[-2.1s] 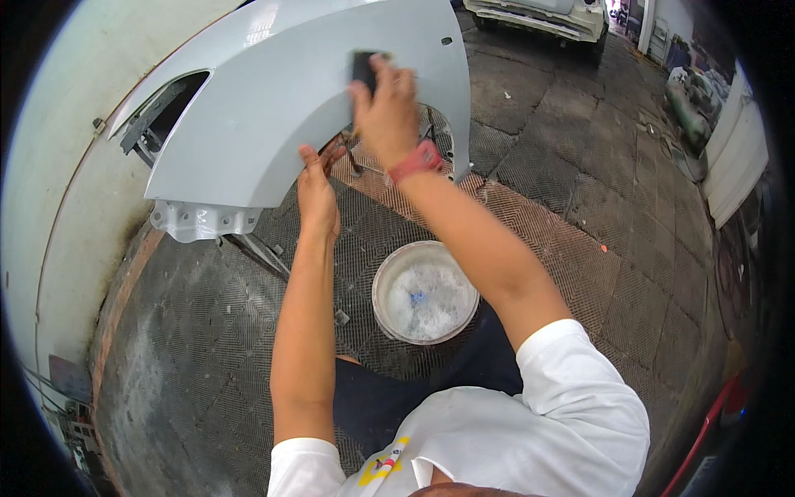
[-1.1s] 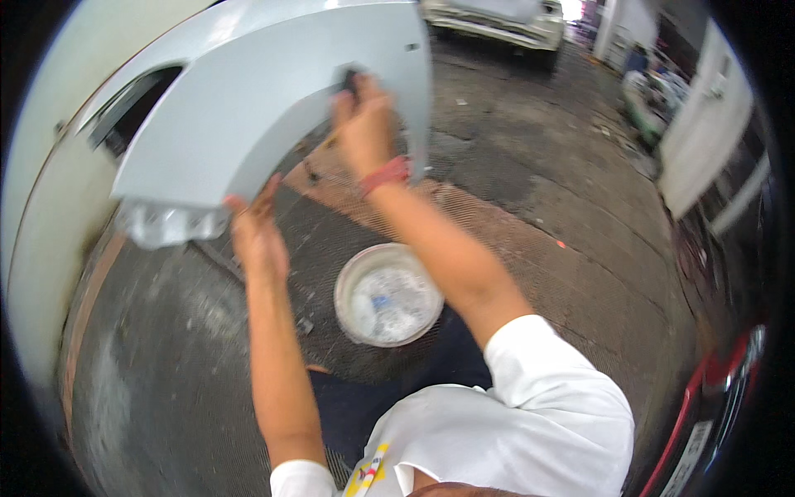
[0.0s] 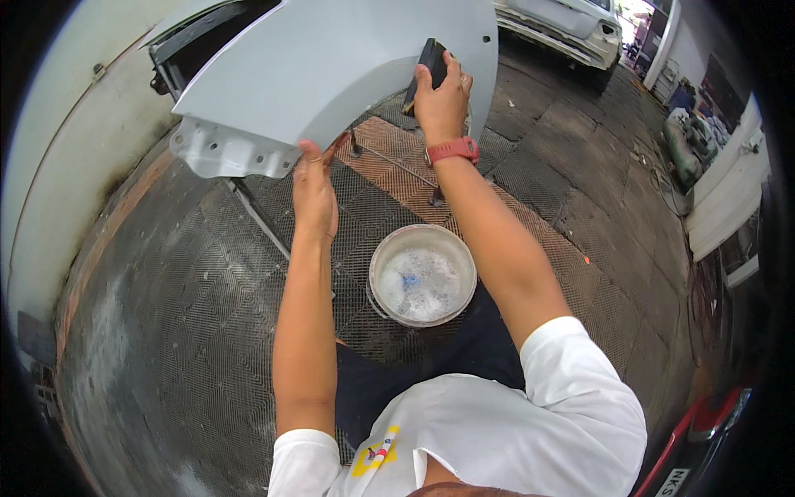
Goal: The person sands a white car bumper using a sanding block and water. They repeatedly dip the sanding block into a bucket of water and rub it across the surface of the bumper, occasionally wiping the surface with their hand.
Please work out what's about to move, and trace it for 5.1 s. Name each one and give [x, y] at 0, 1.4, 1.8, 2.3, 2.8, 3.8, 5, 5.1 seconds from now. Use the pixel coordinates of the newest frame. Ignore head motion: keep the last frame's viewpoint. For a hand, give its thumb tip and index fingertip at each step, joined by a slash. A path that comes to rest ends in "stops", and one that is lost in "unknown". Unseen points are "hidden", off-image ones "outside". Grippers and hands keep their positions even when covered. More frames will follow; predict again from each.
black sanding block: [427, 71] [302, 145] [327, 107] [431, 63] [372, 199] [403, 271] [435, 246] [437, 245]
dark sandpaper sheet with yellow backing: [409, 107] [292, 121] [321, 84] [415, 100] [357, 210] [403, 281] [427, 246] [428, 245]
left hand: [300, 140]/[327, 127] [246, 167]/[277, 149] [248, 167]/[273, 150] [250, 163]/[271, 152] [245, 190]/[265, 163] [405, 294]/[400, 292] [388, 311]/[386, 303] [388, 313]/[387, 305]
right hand: [416, 69]/[440, 53] [296, 174]/[300, 129] [315, 133]/[331, 88] [421, 66]/[448, 51] [369, 222]/[374, 187] [414, 271]/[405, 263] [430, 265]/[443, 250] [431, 263]/[444, 248]

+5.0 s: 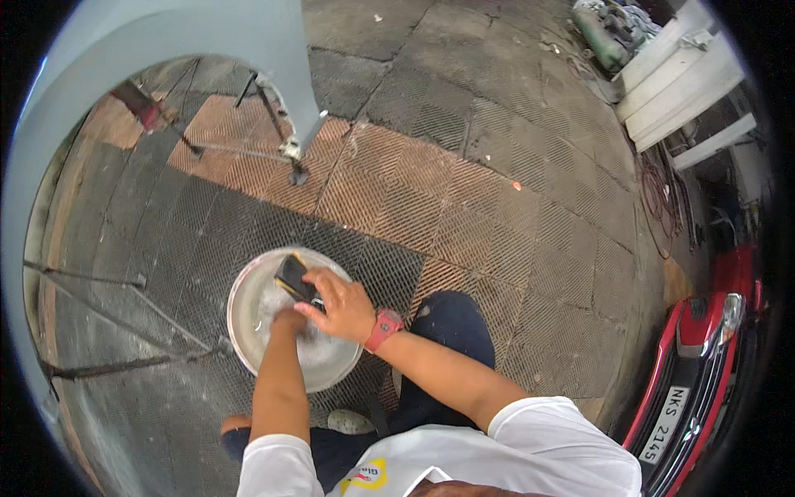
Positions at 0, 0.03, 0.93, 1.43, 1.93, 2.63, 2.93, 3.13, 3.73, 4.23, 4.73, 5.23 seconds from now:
black sanding block: [297, 280] [298, 277] [297, 274] [297, 275] [297, 276] [300, 278] [305, 277] [308, 275] [301, 300] [289, 303] [293, 301] [285, 310]
dark sandpaper sheet with yellow backing: [284, 286] [285, 283] [291, 278] [292, 278] [293, 278] [289, 272] [290, 268] [290, 264] [285, 293] [276, 292] [276, 304] [267, 307]
clear plastic block: hidden hidden hidden hidden hidden hidden hidden hidden [282, 331] [301, 341] [256, 329] [268, 329]
blue cloth: hidden hidden [316, 309] [319, 305] [321, 305] [302, 298] [302, 300] [301, 303] hidden hidden hidden hidden
left hand: [299, 323]/[295, 310] [300, 324]/[297, 312] [326, 316]/[322, 306] [329, 318]/[324, 310] [319, 322]/[314, 315] [309, 307]/[278, 288] [309, 311]/[274, 291] [308, 313]/[279, 302] [264, 309]/[285, 314] [279, 308]/[292, 306] [238, 323]/[252, 302] [242, 318]/[261, 302]
right hand: [299, 310]/[310, 280] [299, 308]/[311, 278] [303, 301]/[315, 270] [302, 302]/[315, 271] [303, 297]/[314, 270] [301, 295]/[314, 258] [300, 293]/[312, 257] [300, 291]/[312, 255] [292, 277]/[283, 277] [280, 286]/[278, 278] [283, 270]/[286, 259] [273, 284]/[273, 280]

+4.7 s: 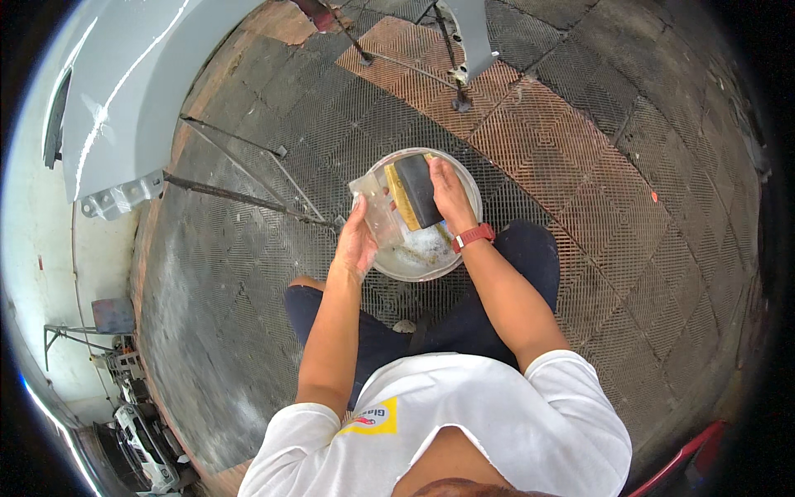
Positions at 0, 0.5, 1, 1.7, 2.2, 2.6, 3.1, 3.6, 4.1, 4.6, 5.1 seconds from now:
black sanding block: [420, 190] [412, 194] [420, 187] [434, 199] [444, 208] stops
dark sandpaper sheet with yellow backing: [402, 196] [393, 196] [396, 206] [385, 195] [398, 190] [396, 188] [377, 202] [417, 199] [392, 187] [329, 160] [707, 310]
clear plastic block: [376, 209] [387, 214] [379, 212] [417, 182] [408, 185] [399, 182] hidden hidden hidden hidden hidden
left hand: [363, 195]/[382, 188] [368, 194]/[390, 191] [366, 198]/[380, 193] [384, 199]/[370, 177] [397, 188]/[396, 176] [390, 191]/[390, 177] [378, 204]/[370, 196] [406, 235]/[401, 231] [403, 240]/[403, 235] [347, 130]/[381, 132] outside
right hand: [420, 169]/[426, 164] [407, 176]/[407, 176] [418, 171]/[428, 170] [428, 168]/[408, 170] [411, 181]/[408, 172] [400, 193]/[405, 180] [381, 220]/[382, 199] [418, 213]/[426, 189] [436, 216]/[435, 208] [350, 109]/[347, 96] [697, 340]/[700, 328]

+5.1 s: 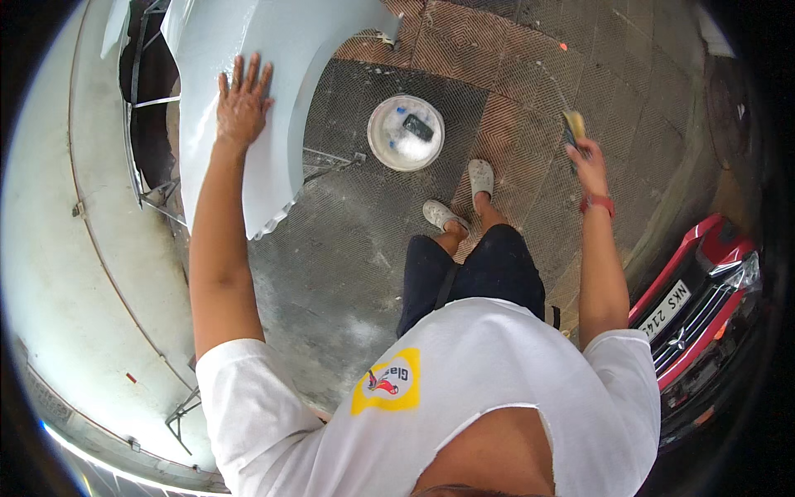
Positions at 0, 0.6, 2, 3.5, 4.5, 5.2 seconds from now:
dark sandpaper sheet with yellow backing: [573, 132] [591, 293] [327, 63] [335, 59] [314, 65] [311, 80]
left hand: [268, 101]/[271, 65] [311, 269]/[298, 252] [216, 78]/[187, 70] [216, 79]/[197, 64] stops
right hand: [568, 148]/[576, 141] [583, 288]/[585, 290] [310, 79]/[333, 65] [320, 68]/[340, 55] [305, 74]/[326, 58] [302, 91]/[321, 75]

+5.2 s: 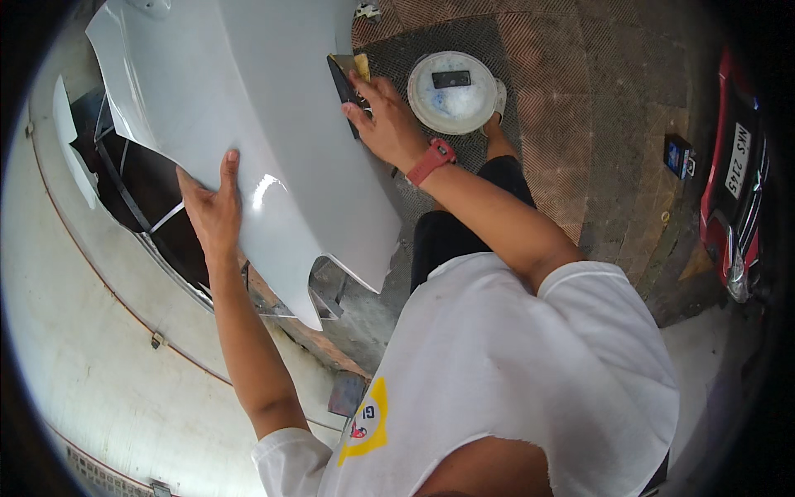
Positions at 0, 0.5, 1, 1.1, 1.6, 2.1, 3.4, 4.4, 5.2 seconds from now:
dark sandpaper sheet with yellow backing: [347, 84] [348, 49] [350, 35] [336, 52] [341, 62] [360, 67] [345, 52] [351, 35] [352, 53]
right hand: [346, 101]/[353, 73] [343, 67]/[354, 46] [339, 51]/[351, 31] [334, 67]/[346, 41] [339, 84]/[350, 55] [349, 87]/[358, 60] [342, 76]/[349, 52] [341, 52]/[353, 30] [346, 68]/[354, 43]

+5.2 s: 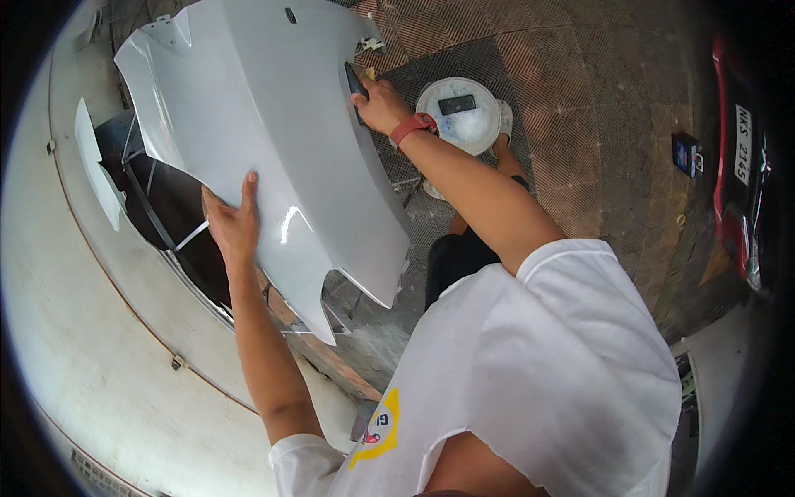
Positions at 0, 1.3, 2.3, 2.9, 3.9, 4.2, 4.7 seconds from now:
dark sandpaper sheet with yellow backing: [355, 86] [351, 119] [364, 91] [334, 90] [604, 151] [620, 211] [605, 215]
left hand: [251, 171]/[219, 167] [253, 179]/[222, 174] [252, 169]/[221, 165] [254, 177]/[220, 172] [345, 120]/[331, 81] [348, 74]/[342, 47] [396, 221]/[389, 180]
right hand: [350, 100]/[357, 77] [351, 137]/[358, 105] [360, 114]/[365, 90] [340, 107]/[345, 80] [609, 168]/[606, 144] [616, 224]/[622, 207] [600, 229]/[607, 214]

